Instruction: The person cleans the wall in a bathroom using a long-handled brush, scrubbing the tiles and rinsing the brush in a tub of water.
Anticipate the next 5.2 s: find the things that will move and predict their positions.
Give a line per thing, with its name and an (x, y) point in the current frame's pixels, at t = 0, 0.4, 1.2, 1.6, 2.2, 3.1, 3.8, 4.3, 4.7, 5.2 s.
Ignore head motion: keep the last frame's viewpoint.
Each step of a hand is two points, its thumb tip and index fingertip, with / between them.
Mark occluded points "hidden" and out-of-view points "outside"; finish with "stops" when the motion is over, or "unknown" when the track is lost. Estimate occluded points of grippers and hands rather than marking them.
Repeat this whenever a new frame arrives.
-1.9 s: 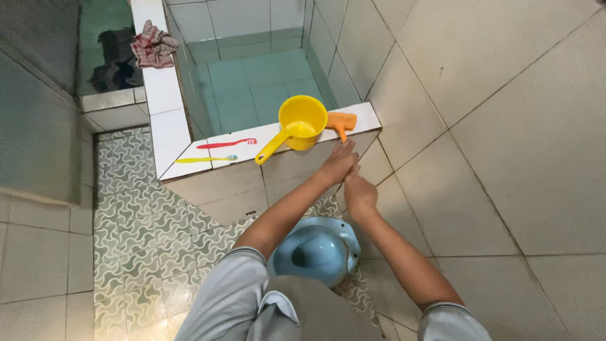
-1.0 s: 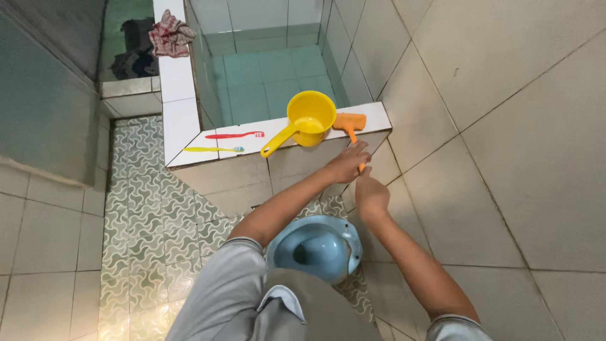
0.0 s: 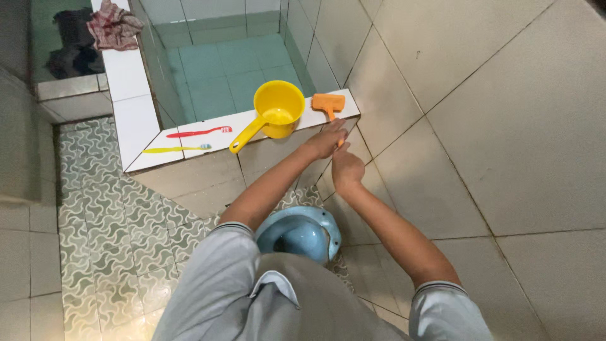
orange long-handled scrub brush: (330, 114) (331, 111) (327, 139) (322, 162) (198, 258) (23, 204) (116, 95) (109, 99) (103, 87) (93, 84)
left hand: (343, 145)/(345, 136) (348, 140)/(344, 132) (337, 173)/(337, 166) (334, 193)/(334, 188) (225, 262)/(229, 257) (73, 227)/(69, 212) (132, 113)/(130, 106) (129, 117)/(127, 116) (132, 111)/(132, 110) (116, 115)/(115, 112)
right hand: (342, 160)/(350, 144) (339, 150)/(345, 141) (334, 191)/(343, 174) (332, 218)/(338, 200) (237, 272)/(238, 263) (79, 247)/(80, 230) (143, 125)/(147, 124) (144, 129)/(145, 123) (135, 126)/(133, 117) (112, 127)/(121, 122)

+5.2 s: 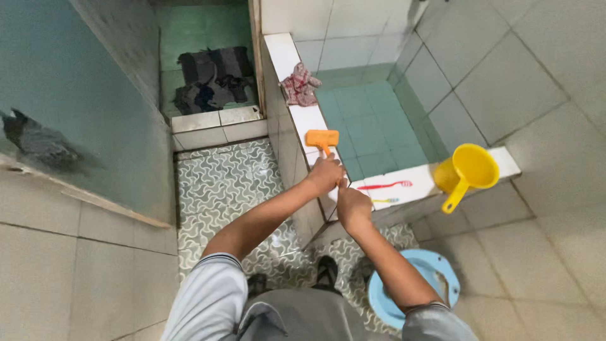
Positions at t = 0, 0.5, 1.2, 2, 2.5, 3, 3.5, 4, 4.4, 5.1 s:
orange long-handled scrub brush: (326, 150) (318, 155) (321, 168) (317, 161) (321, 155) (326, 149) (334, 166) (343, 182) (344, 180) (327, 216)
left hand: (341, 178)/(337, 174) (325, 187)/(325, 181) (319, 205)/(325, 200) (314, 197)/(319, 192) (326, 189)/(330, 183) (343, 165)/(342, 155) (346, 191)/(352, 186) (362, 211)/(365, 199) (369, 209)/(371, 197) (355, 236)/(356, 229)
right hand: (344, 191)/(347, 186) (319, 205)/(328, 187) (310, 222)/(322, 205) (305, 218)/(316, 199) (322, 203)/(319, 203) (336, 190)/(333, 190) (356, 200)/(354, 197) (373, 224)/(370, 206) (379, 224)/(374, 212) (377, 264)/(360, 238)

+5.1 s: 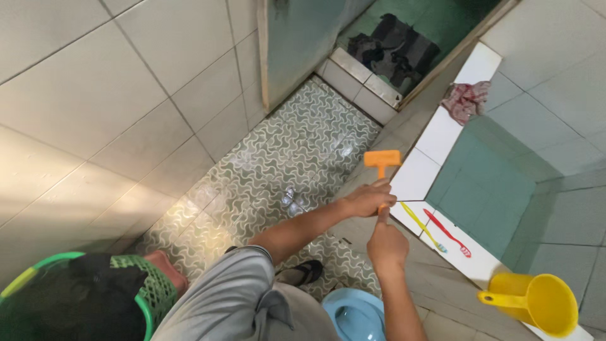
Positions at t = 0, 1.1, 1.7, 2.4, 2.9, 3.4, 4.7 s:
orange long-handled scrub brush: (382, 171) outside (23, 42) outside outside (224, 52) (96, 69)
left hand: (384, 210)/(389, 206) (34, 169)/(29, 163) (90, 91)/(87, 86) (227, 36)/(231, 32) (244, 27)/(243, 27) (252, 88)/(254, 85) (118, 84)/(123, 87)
right hand: (380, 235)/(388, 207) (66, 182)/(73, 194) (107, 107)/(116, 118) (242, 43)/(240, 61) (251, 31)/(249, 49) (259, 86)/(261, 101) (168, 126)/(173, 145)

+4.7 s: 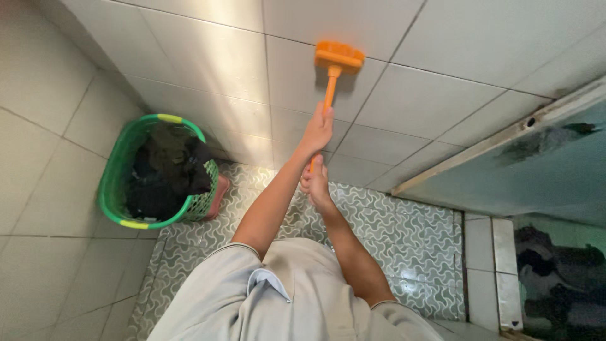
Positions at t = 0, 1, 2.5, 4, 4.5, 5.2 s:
orange long-handled scrub brush: (331, 87) (139, 42) (460, 82) (300, 75) (371, 100) (193, 31)
left hand: (331, 107)/(330, 109) (162, 47)/(175, 57) (455, 103)/(450, 113) (313, 83)/(323, 89) (372, 121)/(370, 121) (205, 48)/(211, 52)
right hand: (322, 155)/(309, 168) (205, 105)/(194, 109) (418, 166)/(402, 169) (358, 126)/(365, 135) (347, 175)/(334, 187) (227, 106)/(228, 121)

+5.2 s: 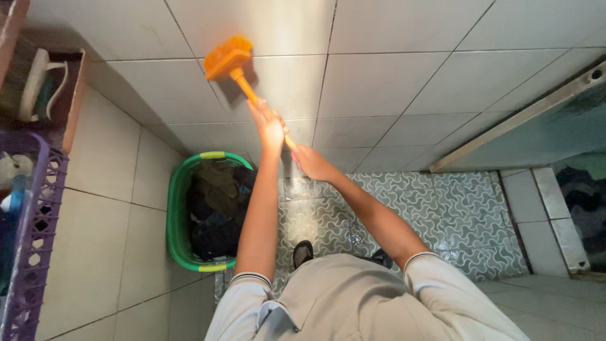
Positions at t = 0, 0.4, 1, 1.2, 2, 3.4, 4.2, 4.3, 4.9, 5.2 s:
orange long-handled scrub brush: (245, 87) (266, 119) (448, 80) (496, 62) (400, 116) (419, 90) (408, 118) (389, 118) (303, 146) (324, 123)
left hand: (262, 100)/(265, 101) (278, 121)/(284, 123) (459, 87)/(467, 91) (513, 78)/(512, 82) (407, 129)/(404, 133) (432, 92)/(436, 97) (417, 130)/(411, 133) (398, 129)/(395, 132) (308, 139)/(313, 144) (335, 120)/(339, 119)
right hand: (295, 147)/(297, 161) (330, 149)/(334, 157) (514, 141)/(504, 151) (532, 143)/(518, 155) (422, 177)/(420, 189) (512, 136)/(506, 137) (430, 183)/(426, 193) (419, 179)/(416, 191) (353, 164)/(353, 171) (396, 144)/(396, 148)

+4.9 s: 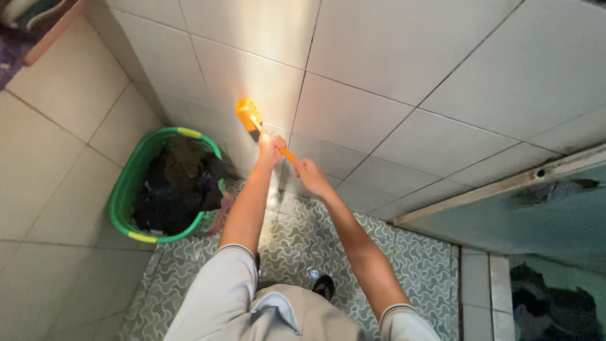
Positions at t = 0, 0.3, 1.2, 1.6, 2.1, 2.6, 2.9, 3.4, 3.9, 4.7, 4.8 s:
orange long-handled scrub brush: (259, 127) (280, 108) (446, 145) (415, 140) (370, 67) (206, 87) (213, 86) (292, 91) (451, 126) (399, 162) (399, 151)
left hand: (269, 124)/(272, 131) (295, 113)/(301, 114) (441, 161)/(437, 153) (415, 157)/(410, 155) (368, 90)/(363, 89) (219, 100)/(219, 95) (229, 93)/(235, 92) (303, 96)/(313, 96) (463, 150)/(460, 139) (399, 179)/(394, 166) (400, 169)/(396, 158)
right hand: (298, 161)/(297, 169) (331, 149)/(332, 155) (391, 194)/(376, 199) (383, 199)/(370, 205) (343, 150)/(332, 160) (261, 157)/(264, 170) (266, 149)/(273, 157) (343, 163)/(349, 166) (436, 211)/(420, 216) (381, 216)/(366, 226) (379, 208)/(364, 217)

